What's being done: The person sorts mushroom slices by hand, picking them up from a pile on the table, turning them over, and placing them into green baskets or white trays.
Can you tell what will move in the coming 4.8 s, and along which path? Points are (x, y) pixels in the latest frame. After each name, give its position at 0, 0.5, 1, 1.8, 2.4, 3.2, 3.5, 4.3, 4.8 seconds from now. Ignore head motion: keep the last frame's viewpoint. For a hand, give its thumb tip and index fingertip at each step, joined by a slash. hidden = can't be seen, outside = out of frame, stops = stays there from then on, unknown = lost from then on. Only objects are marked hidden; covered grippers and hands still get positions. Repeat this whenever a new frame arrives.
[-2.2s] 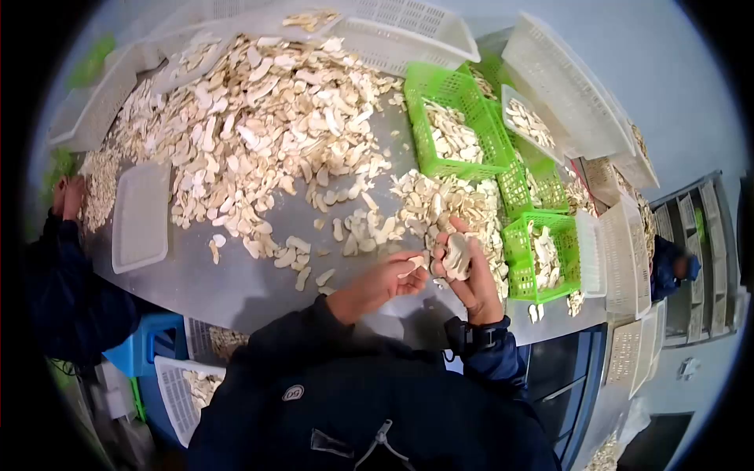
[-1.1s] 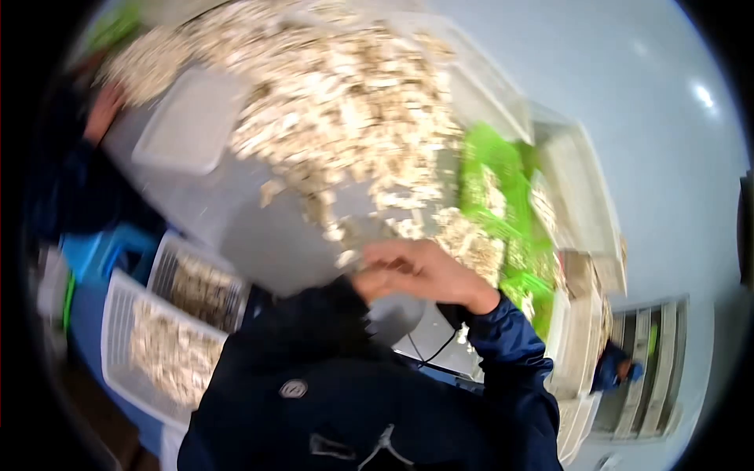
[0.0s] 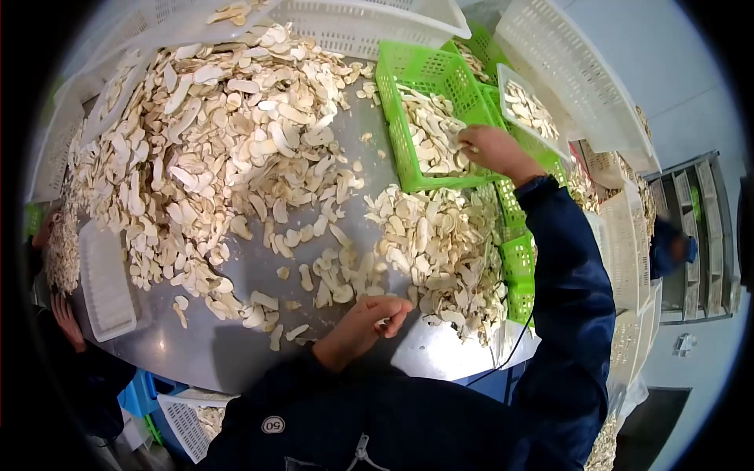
small white mushroom slice: (464, 144) (497, 132) (534, 150) (527, 149) hidden hidden hidden hidden hidden
oblong mushroom slice: hidden (386, 323) (387, 324) (386, 325) (379, 304) (374, 373) (382, 342) hidden hidden
left hand: (397, 304)/(410, 313) (398, 306)/(412, 312) (401, 306)/(413, 313) (402, 306)/(413, 309) (361, 274)/(409, 280) (318, 340)/(339, 338) (283, 349)/(296, 341) (245, 346)/(250, 337) (256, 338)/(240, 317)
right hand: (468, 152)/(464, 141) (497, 145)/(491, 129) (537, 153)/(544, 174) (532, 153)/(542, 171) (508, 299)/(504, 274) (386, 374)/(393, 379) (392, 352)/(395, 354) (419, 331)/(407, 315) (391, 315)/(384, 297)

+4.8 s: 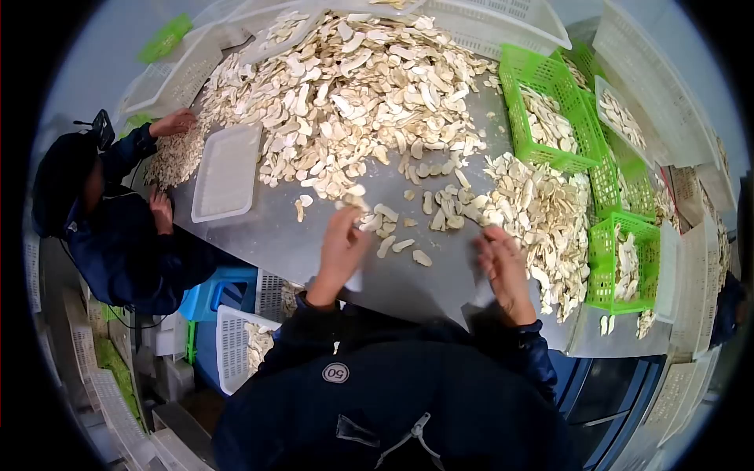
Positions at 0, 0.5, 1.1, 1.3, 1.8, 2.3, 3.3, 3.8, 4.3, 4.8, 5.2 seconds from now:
cluster of small mushroom slices: (454, 207) (448, 210) (481, 207) (498, 219) (525, 199) hidden hidden hidden hidden hidden hidden
left hand: (370, 236)/(363, 213) (425, 203)/(435, 191) (474, 222)/(474, 213) (483, 219)/(494, 209) (485, 219)/(490, 205) (490, 227)/(496, 207) (484, 219)/(488, 220) (486, 221)/(490, 223) (486, 222)/(490, 222) (485, 222)/(489, 223) (473, 241)/(475, 238)
right hand: (492, 245)/(489, 232) (411, 294)/(397, 283) (490, 219)/(480, 210) (522, 214)/(517, 206) (517, 218)/(511, 213) (506, 218)/(503, 217) (491, 228)/(490, 225) (495, 229)/(496, 226) (495, 229)/(496, 225) (494, 228)/(496, 225) (496, 227)/(502, 214)

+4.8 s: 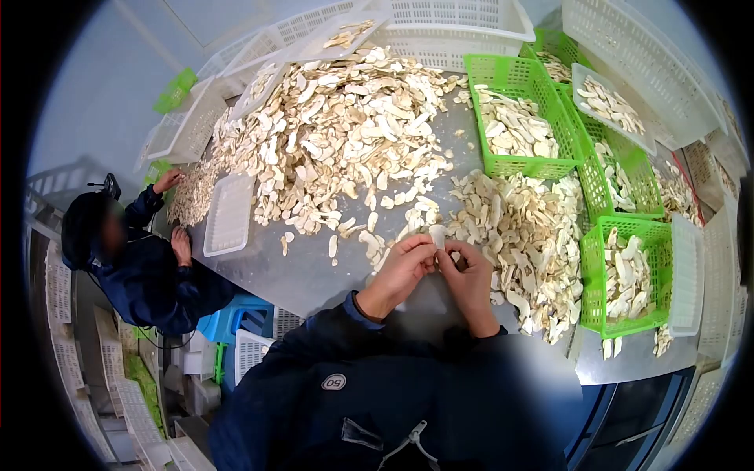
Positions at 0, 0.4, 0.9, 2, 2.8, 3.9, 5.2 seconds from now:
rounded mushroom slice: (438, 235) (447, 233) (440, 265) hidden hidden hidden hidden
large white mushroom slice: hidden hidden hidden (425, 236) (439, 223) (446, 225) (441, 255)
left hand: (432, 247)/(435, 248) (422, 267)/(426, 264) (363, 241)/(367, 232) (407, 228)/(410, 215) (414, 248)/(418, 234) (415, 239)/(418, 226) (427, 271)/(431, 256)
right hand: (441, 253)/(445, 249) (444, 252)/(452, 237) (444, 252)/(434, 245) (441, 251)/(439, 251) (456, 245)/(449, 249) (447, 247)/(443, 248) (442, 284)/(438, 283)

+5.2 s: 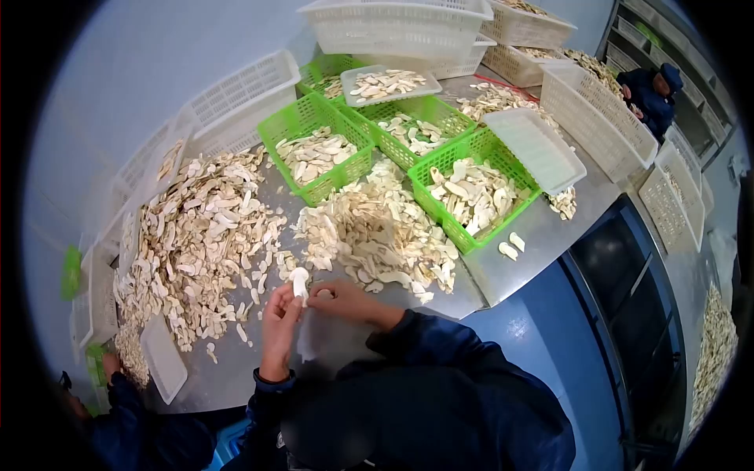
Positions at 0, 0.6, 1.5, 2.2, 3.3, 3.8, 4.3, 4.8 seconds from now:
handful of curved mushroom slices: hidden hidden (280, 309) (295, 284) (294, 287) (293, 276) hidden hidden
long narrow mushroom slice: hidden hidden hidden (261, 288) (266, 294) (251, 334) (217, 353) (188, 351)
left hand: (297, 300)/(295, 288) (276, 317)/(276, 307) (283, 318)/(276, 303) (265, 288)/(264, 281) (265, 302)/(261, 283) (247, 322)/(253, 315) (213, 343)/(218, 344) (182, 343)/(189, 349)
right hand: (312, 301)/(313, 304) (353, 238)/(337, 250) (295, 262)/(292, 267) (301, 254)/(283, 265) (298, 260)/(287, 263) (292, 245)/(282, 252) (263, 265)/(264, 264) (283, 275)/(282, 274)

